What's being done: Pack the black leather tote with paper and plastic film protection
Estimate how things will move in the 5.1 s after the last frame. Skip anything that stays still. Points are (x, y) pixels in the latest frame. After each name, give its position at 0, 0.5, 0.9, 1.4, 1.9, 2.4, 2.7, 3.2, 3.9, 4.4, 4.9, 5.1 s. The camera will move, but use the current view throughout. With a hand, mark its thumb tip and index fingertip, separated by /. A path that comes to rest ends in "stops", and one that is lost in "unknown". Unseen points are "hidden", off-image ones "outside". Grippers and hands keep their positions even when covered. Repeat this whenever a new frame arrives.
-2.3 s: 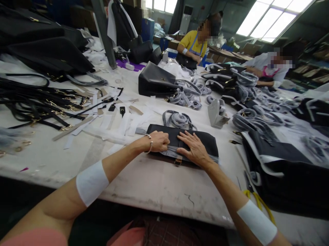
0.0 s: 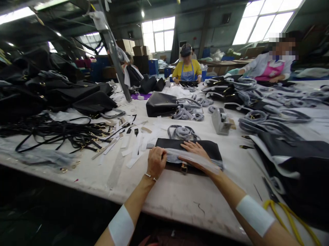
long translucent film strip: (189, 157) (190, 149) (198, 158) (198, 161) (196, 157) (197, 159) (195, 156) (190, 158) (188, 157) (190, 156) (200, 155) (199, 155)
left hand: (168, 155)/(168, 157) (162, 149)/(163, 146) (171, 155)/(170, 156) (185, 160)/(183, 159) (184, 159)/(184, 157) (185, 163)/(185, 156) (183, 150)/(183, 151) (175, 156)/(174, 154) (172, 154)/(170, 154) (172, 152)/(170, 152) (196, 159)/(199, 153) (194, 154)/(192, 152)
right hand: (180, 158)/(181, 146) (180, 157)/(181, 145) (183, 157)/(181, 146) (184, 154)/(182, 144) (220, 155)/(217, 159) (222, 164)/(219, 167) (220, 161)/(218, 164) (219, 161)/(217, 163) (220, 158)/(219, 163) (218, 159)/(217, 161) (218, 156)/(221, 161) (218, 155)/(221, 160)

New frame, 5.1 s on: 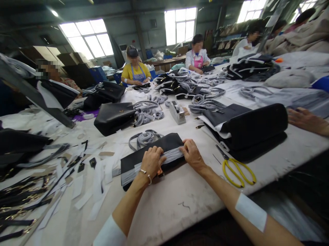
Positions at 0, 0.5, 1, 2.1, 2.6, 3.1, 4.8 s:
long translucent film strip: (164, 159) (153, 165) (153, 166) (154, 165) (157, 162) (157, 163) (154, 163)
left hand: (163, 157)/(161, 155) (171, 164)/(178, 157) (174, 170)/(180, 157) (173, 172)/(181, 159) (172, 163)/(180, 158) (172, 171)/(180, 158) (171, 170)/(180, 159)
right hand: (181, 147)/(185, 150) (181, 147)/(185, 149) (183, 149)/(185, 145) (185, 111)/(184, 114) (176, 105)/(178, 110) (183, 123)/(186, 127) (179, 108)/(181, 111)

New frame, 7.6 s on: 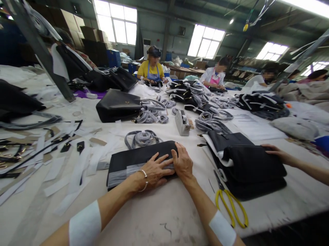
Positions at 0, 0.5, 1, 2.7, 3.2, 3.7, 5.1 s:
black leather tote: (143, 163) (144, 163) (143, 164) (142, 170) (155, 228) stops
long translucent film strip: (144, 170) (145, 172) (145, 173) (156, 180) (157, 208) stops
yellow-handled scissors: (228, 200) (228, 200) (228, 200) (265, 234) outside outside hidden
left hand: (166, 181)/(176, 173) (166, 181)/(175, 172) (165, 181)/(173, 172) (168, 177)/(166, 173) outside outside outside
right hand: (174, 151)/(176, 143) (201, 164)/(200, 160) (180, 167)/(183, 157) outside/(260, 219) unknown

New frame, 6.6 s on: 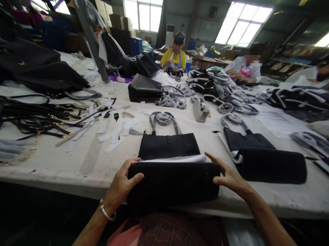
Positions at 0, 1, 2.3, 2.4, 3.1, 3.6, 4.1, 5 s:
black leather tote: (172, 172) (171, 167) (172, 170) (171, 167) (172, 166) (171, 167) (171, 164) (172, 163)
left hand: (143, 172)/(140, 162) (161, 143)/(161, 142) (194, 137)/(192, 135) (181, 135)/(181, 135) (147, 150)/(142, 152) (148, 150)/(142, 153) (149, 146)/(144, 150) (145, 146)/(144, 146)
right hand: (214, 178)/(209, 154) (204, 168)/(205, 156) (223, 159)/(210, 157) (222, 168)/(210, 157) (199, 158)/(201, 158) (199, 156)/(202, 161) (200, 156)/(203, 163) (167, 166)/(164, 152)

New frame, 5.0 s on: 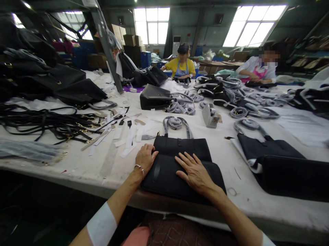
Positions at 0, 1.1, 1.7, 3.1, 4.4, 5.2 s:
black leather tote: (182, 169) (184, 156) (185, 149) (182, 160) (180, 165) (179, 162)
small white paper strip: hidden hidden hidden (152, 123) (157, 127) (168, 123)
left hand: (157, 152)/(155, 152) (170, 139)/(171, 143) (183, 118)/(183, 116) (162, 151)/(162, 141) (158, 127)/(158, 128) (170, 124)/(166, 122)
right hand: (178, 173)/(175, 159) (155, 144)/(153, 137) (155, 142)/(153, 130) (170, 128)/(167, 126) (171, 132)/(172, 128) (173, 126)/(171, 124)

